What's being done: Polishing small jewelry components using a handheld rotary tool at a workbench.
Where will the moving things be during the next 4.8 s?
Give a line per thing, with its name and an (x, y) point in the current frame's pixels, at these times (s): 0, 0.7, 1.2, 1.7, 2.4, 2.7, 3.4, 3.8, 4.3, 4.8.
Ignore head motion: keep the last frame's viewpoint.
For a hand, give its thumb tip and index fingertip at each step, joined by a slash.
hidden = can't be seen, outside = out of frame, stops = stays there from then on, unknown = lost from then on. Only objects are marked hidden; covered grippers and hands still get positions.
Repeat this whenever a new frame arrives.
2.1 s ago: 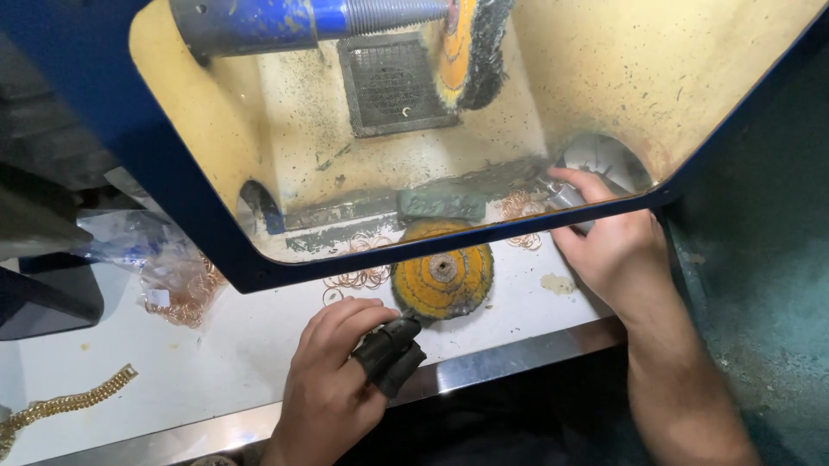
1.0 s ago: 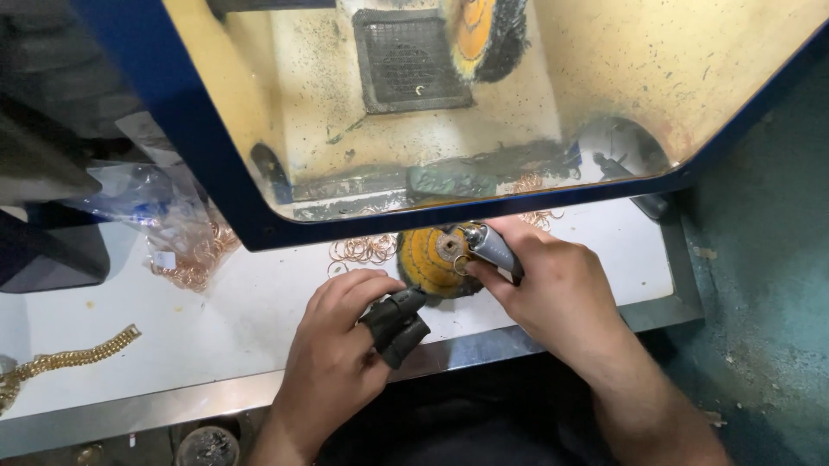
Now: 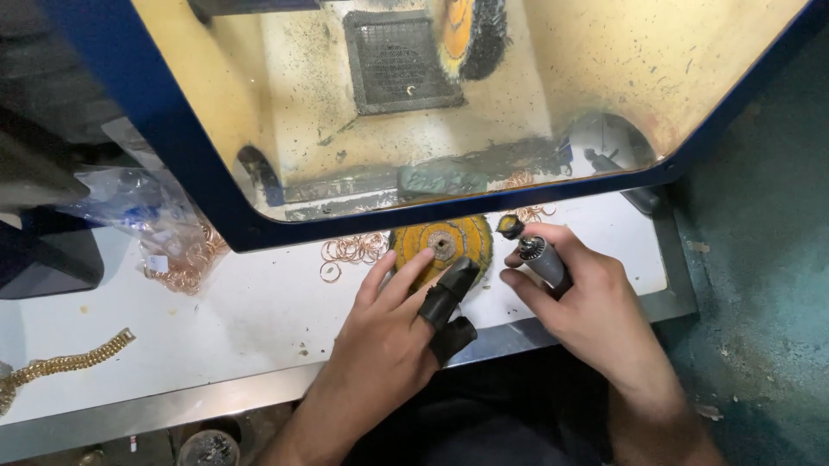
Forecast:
grey handheld rotary tool: (544, 261) (508, 242) (589, 224) (587, 208) (593, 208) (596, 212) (515, 263) (519, 261) (522, 264) (512, 269)
left hand: (452, 335)/(463, 277) (461, 313)/(435, 275) (475, 301)/(444, 269) (474, 300)/(444, 270) (473, 303)/(442, 279) (463, 304)/(442, 281) (444, 312)/(440, 286) (444, 309)/(437, 290) (447, 305)/(436, 291) (444, 302)/(440, 282)
right hand: (507, 280)/(520, 237) (466, 283)/(499, 229) (557, 232)/(585, 225) (558, 212)/(578, 168) (567, 216)/(583, 169) (559, 226)/(583, 199) (477, 284)/(493, 248) (482, 276)/(489, 242) (482, 284)/(495, 241) (477, 284)/(495, 241)

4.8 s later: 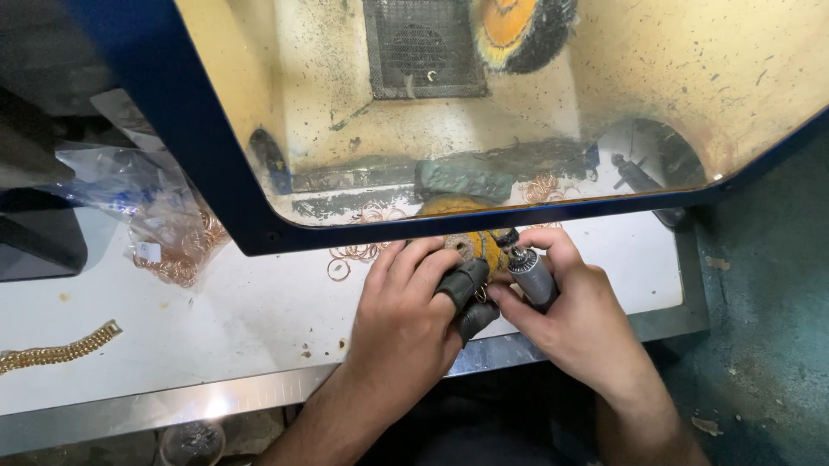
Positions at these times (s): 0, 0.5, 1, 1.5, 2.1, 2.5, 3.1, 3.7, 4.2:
grey handheld rotary tool: (532, 278) (530, 287) (524, 282) (536, 263) (561, 264) (564, 273) (567, 278) (566, 279) (567, 268)
small rose-gold rings: (482, 294) (480, 295) (479, 297) (481, 300) (483, 304) (390, 355) (416, 331) (407, 339) hidden
left hand: (459, 310)/(457, 288) (457, 314)/(451, 297) (472, 309)/(470, 277) (486, 314)/(460, 292) (490, 319)/(472, 289) (394, 373)/(390, 340) (406, 343)/(396, 330) (362, 355)/(373, 349) (473, 340)/(460, 286)
right hand: (494, 292)/(516, 247) (492, 297)/(519, 254) (488, 299)/(511, 249) (481, 299)/(516, 241) (531, 266)/(565, 228) (536, 281)/(561, 240) (538, 283)/(563, 246) (535, 284)/(561, 245) (543, 274)/(555, 231)

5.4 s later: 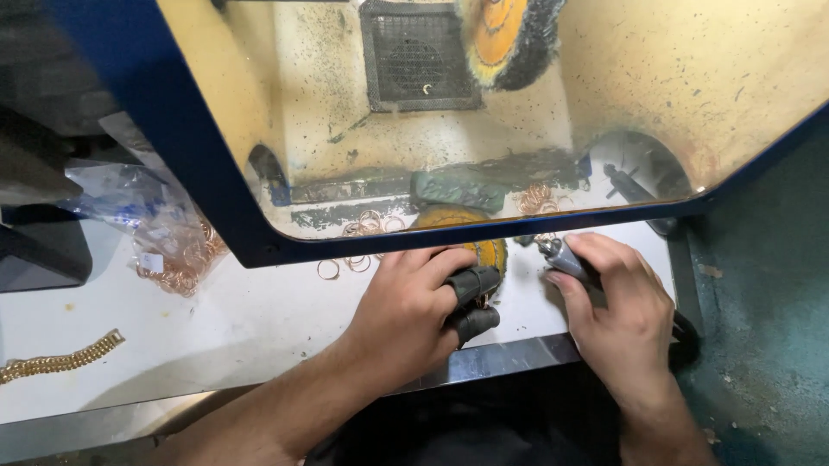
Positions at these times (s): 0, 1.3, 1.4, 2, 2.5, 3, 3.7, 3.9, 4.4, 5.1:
grey handheld rotary tool: (570, 263) (535, 298) stops
left hand: (493, 319)/(480, 286) (498, 304)/(483, 274) (498, 302)/(488, 274) (494, 302)/(485, 271) (493, 303)/(482, 273) (495, 303)/(489, 271) (485, 305)/(475, 280) (491, 304)/(475, 276) stops
right hand: (555, 269)/(575, 241) (511, 309)/(527, 280) stops

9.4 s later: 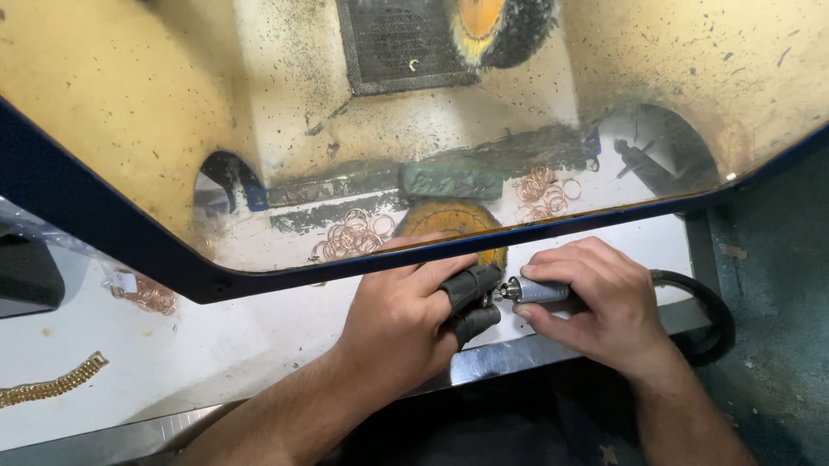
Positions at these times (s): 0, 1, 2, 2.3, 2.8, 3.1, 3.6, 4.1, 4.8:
grey handheld rotary tool: (540, 290) (603, 264) (604, 262) (620, 260) (619, 197) (589, 196) (605, 190) (521, 288) (516, 295)
left hand: (496, 310)/(474, 276) (488, 310)/(461, 292) (380, 278)/(339, 229) (375, 282)/(344, 234) (481, 340)/(443, 366) (454, 330)/(438, 359) (443, 330)/(443, 343) (430, 325)/(441, 283) (456, 319)/(446, 299)
right hand: (514, 306)/(528, 274) (573, 260)/(604, 247) (573, 256)/(604, 243) (591, 252)/(621, 238) (605, 205)/(605, 161) (565, 208)/(574, 160) (596, 200)/(596, 156) (492, 304)/(509, 258) (489, 317)/(509, 268)

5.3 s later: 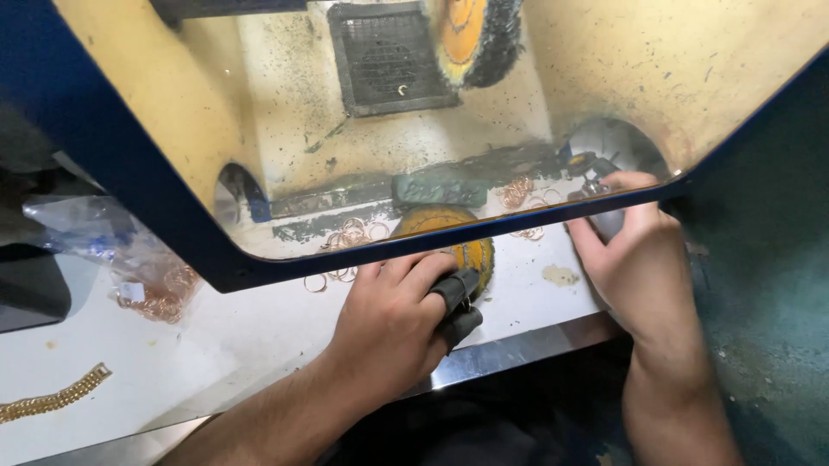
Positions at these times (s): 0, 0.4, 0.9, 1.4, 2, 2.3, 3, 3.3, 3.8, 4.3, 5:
grey handheld rotary tool: (604, 211) (593, 199) (599, 207) (538, 271) (518, 308) (517, 295) (526, 298) (512, 293) (515, 288) (511, 291) (530, 268)
left hand: (467, 318)/(436, 308) (465, 320)/(434, 309) (470, 317)/(434, 309) (469, 320)/(443, 295) (446, 320)/(435, 302) (436, 322)/(437, 299) (441, 320)/(441, 297) (442, 320)/(438, 303) (442, 332)/(449, 296) (431, 332)/(443, 300) (441, 328)/(446, 298)
right hand: (574, 211)/(605, 180) (571, 204)/(597, 169) (560, 220)/(596, 175) (504, 286)/(526, 244) (501, 325)/(507, 279) (486, 305)/(505, 273) (484, 306)/(510, 276) (477, 305)/(496, 273) (482, 299)/(500, 266) (477, 305)/(494, 266) (485, 292)/(514, 246)

